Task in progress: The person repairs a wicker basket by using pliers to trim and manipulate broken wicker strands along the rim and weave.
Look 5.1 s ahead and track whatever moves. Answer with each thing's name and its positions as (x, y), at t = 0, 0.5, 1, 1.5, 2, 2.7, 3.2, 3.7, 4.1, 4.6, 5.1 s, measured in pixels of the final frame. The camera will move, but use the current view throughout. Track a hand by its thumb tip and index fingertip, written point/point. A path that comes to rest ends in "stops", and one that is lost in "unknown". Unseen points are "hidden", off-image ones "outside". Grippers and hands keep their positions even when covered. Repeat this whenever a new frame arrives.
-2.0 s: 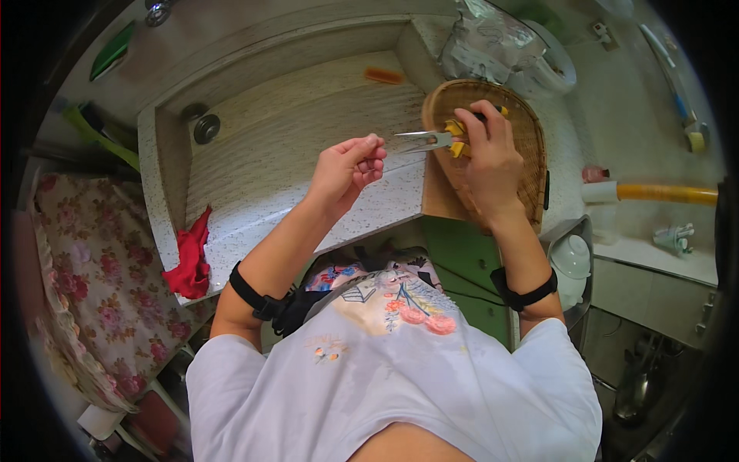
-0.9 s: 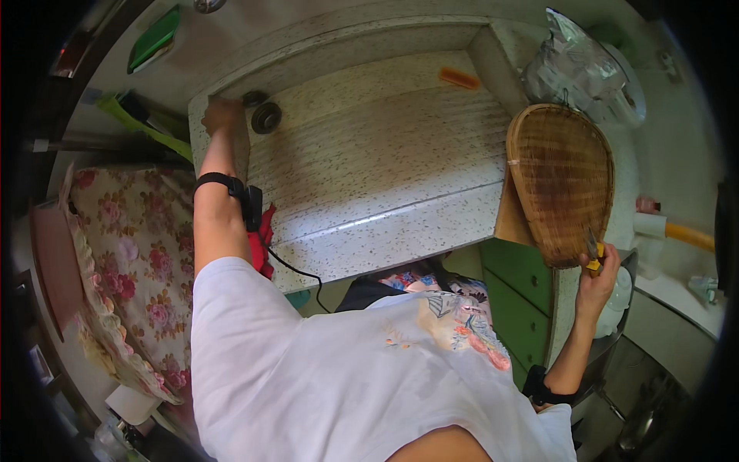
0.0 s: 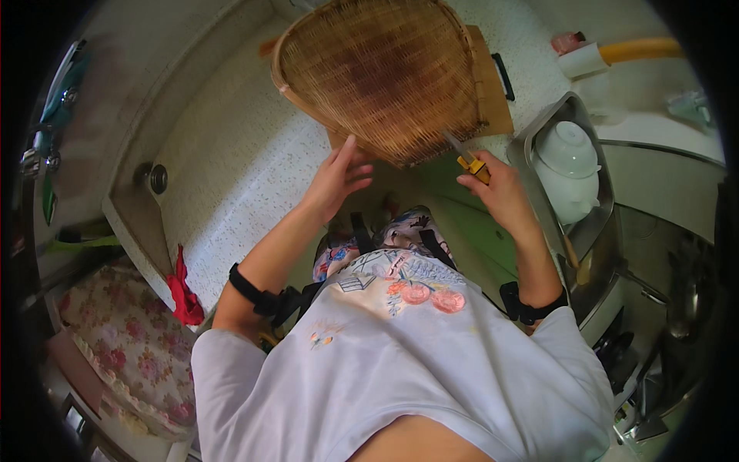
woven wicker basket: (381, 76) (379, 99) (353, 112) (278, 125) (253, 135) (251, 130) (258, 129) (265, 125) (256, 128) (240, 131) (237, 134)
yellow-handled needle-nose pliers: (471, 164) (419, 150) (351, 148) (305, 159) (291, 167) (289, 165) (304, 170) (291, 163) (299, 147) (282, 143) (265, 153)
left hand: (354, 143)/(360, 150) (327, 152)/(334, 134) (296, 172)/(308, 147) (262, 172)/(267, 155) (235, 171)/(247, 161) (236, 169)/(252, 156) (237, 172)/(251, 158) (240, 169)/(257, 156) (237, 169)/(247, 150) (225, 159)/(229, 145) (227, 158)/(226, 143)
right hand: (459, 176)/(470, 163) (448, 145)/(430, 131) (379, 129)/(356, 119) (327, 146)/(311, 140) (308, 149)/(293, 145) (309, 145)/(294, 141) (325, 154)/(315, 151) (310, 139)/(296, 139) (322, 124)/(296, 121) (303, 114)/(284, 110) (284, 119)/(266, 117)

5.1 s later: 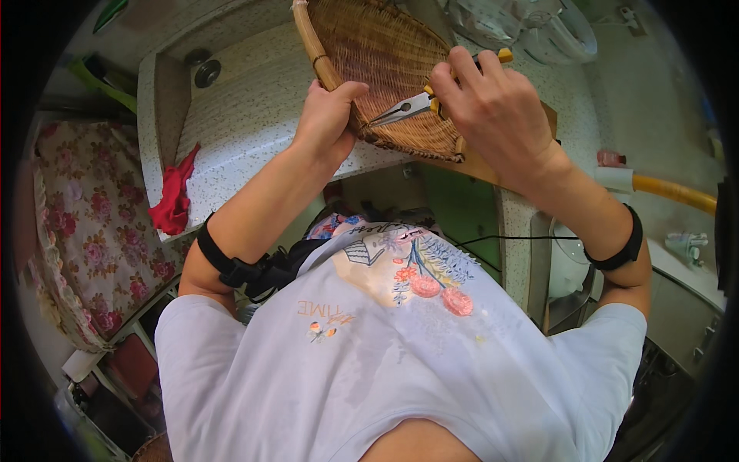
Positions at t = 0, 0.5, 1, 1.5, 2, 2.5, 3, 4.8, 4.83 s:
woven wicker basket: (381, 69) (378, 72) (391, 85) (411, 86) (404, 86) (385, 62) (386, 69) (413, 102) (415, 102)
yellow-handled needle-nose pliers: (427, 100) (401, 99) (410, 107) (416, 136) (417, 99) (427, 85) (417, 98) (379, 98) (379, 97)
left hand: (362, 81)/(361, 69) (375, 88)/(355, 68) (369, 102)/(345, 61) (371, 115)/(359, 80) (360, 97)/(369, 93) (342, 79)/(357, 80) (338, 85)/(355, 86) (361, 90)/(359, 81) (361, 90)/(360, 82)
right hand: (461, 90)/(457, 78) (435, 76)/(433, 56) (433, 100)/(430, 85) (432, 159)/(429, 136) (436, 87)/(428, 78) (433, 96)/(431, 77) (436, 85)/(421, 73) (388, 76)/(381, 69) (387, 74)/(381, 68)

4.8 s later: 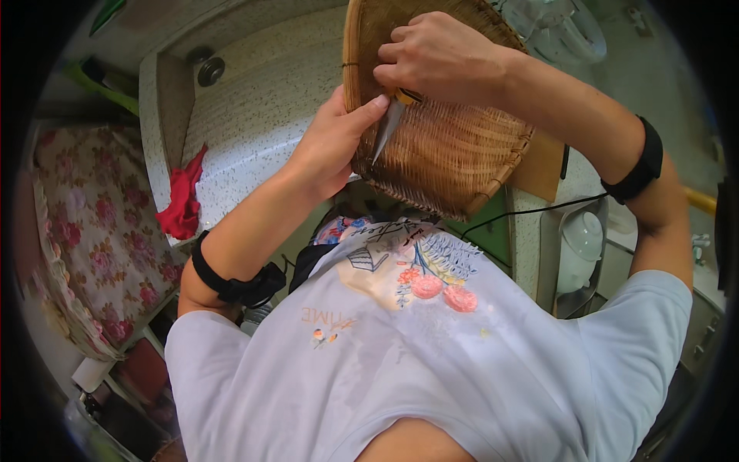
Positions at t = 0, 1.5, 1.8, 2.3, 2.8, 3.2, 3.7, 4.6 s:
woven wicker basket: (439, 110) (315, 129) (303, 142) (306, 153) (306, 155) (305, 157) (307, 156) (312, 152)
yellow-handled needle-nose pliers: (401, 103) (409, 65) (453, 53) (420, 207) (414, 197) (422, 194) (427, 190) (450, 175)
left hand: (385, 97)/(381, 87) (330, 217)/(324, 189) (351, 209)/(354, 190) (358, 213)/(356, 203) (357, 210)/(361, 187) (357, 211)/(361, 188) (354, 211)/(358, 189) (350, 215)/(356, 193)
right hand: (409, 80)/(403, 73) (396, 82)/(402, 69) (430, 60)/(436, 58) (420, 203)/(406, 222) (406, 195)/(403, 214) (411, 197)/(411, 212) (423, 186)/(421, 205) (453, 188)/(443, 202)

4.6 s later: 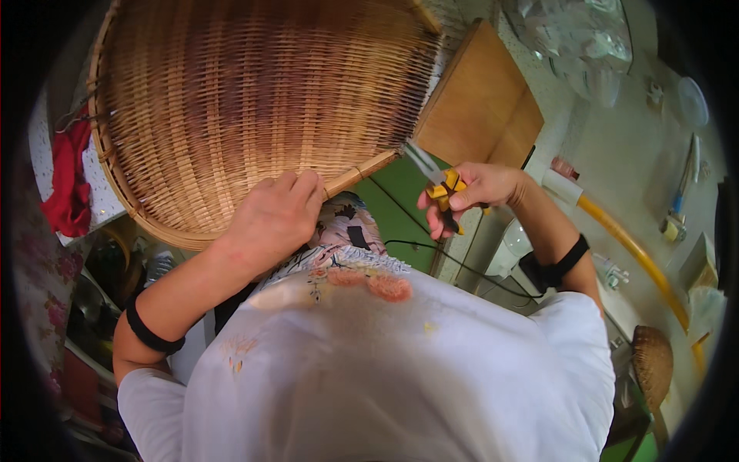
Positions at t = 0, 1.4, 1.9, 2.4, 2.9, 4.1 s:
woven wicker basket: (256, 106) (255, 114) (249, 115) (248, 116) (238, 106) (247, 108)
yellow-handled needle-nose pliers: (443, 182) (422, 140) (426, 149) (434, 166) (420, 171) (426, 141)
left hand: (302, 206)/(315, 178) (273, 204)/(264, 193) (276, 206)/(268, 192) (294, 197)/(286, 183) (314, 173)/(312, 170) (279, 194)/(272, 189)
right hand: (449, 205)/(423, 207) (443, 150)/(436, 129) (438, 159)/(440, 137) (430, 197)/(449, 175) (396, 180)/(413, 188) (444, 151)/(442, 133)

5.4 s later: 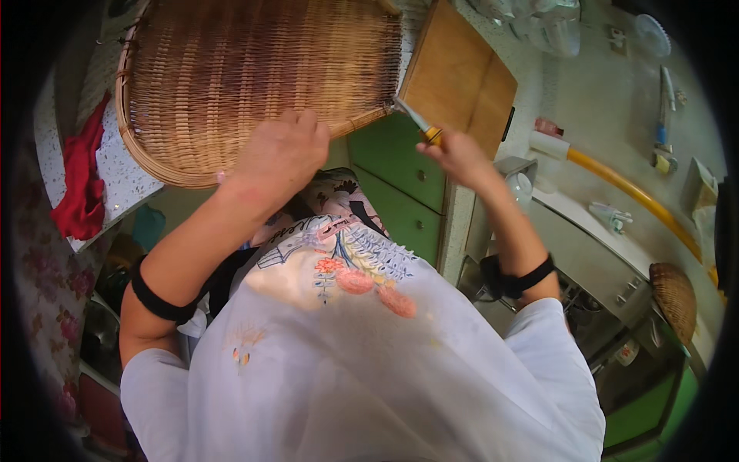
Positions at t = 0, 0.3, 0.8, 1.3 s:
woven wicker basket: (256, 79) (264, 74) (269, 71) (298, 48)
yellow-handled needle-nose pliers: (428, 132) (448, 86) (408, 117) (386, 119)
left hand: (299, 147)/(299, 139) (296, 150)/(288, 139) (307, 149)/(306, 134) (338, 138)/(337, 116)
right hand: (417, 147)/(430, 140) (448, 99)/(458, 80) (398, 131)/(407, 128) (381, 140)/(369, 132)

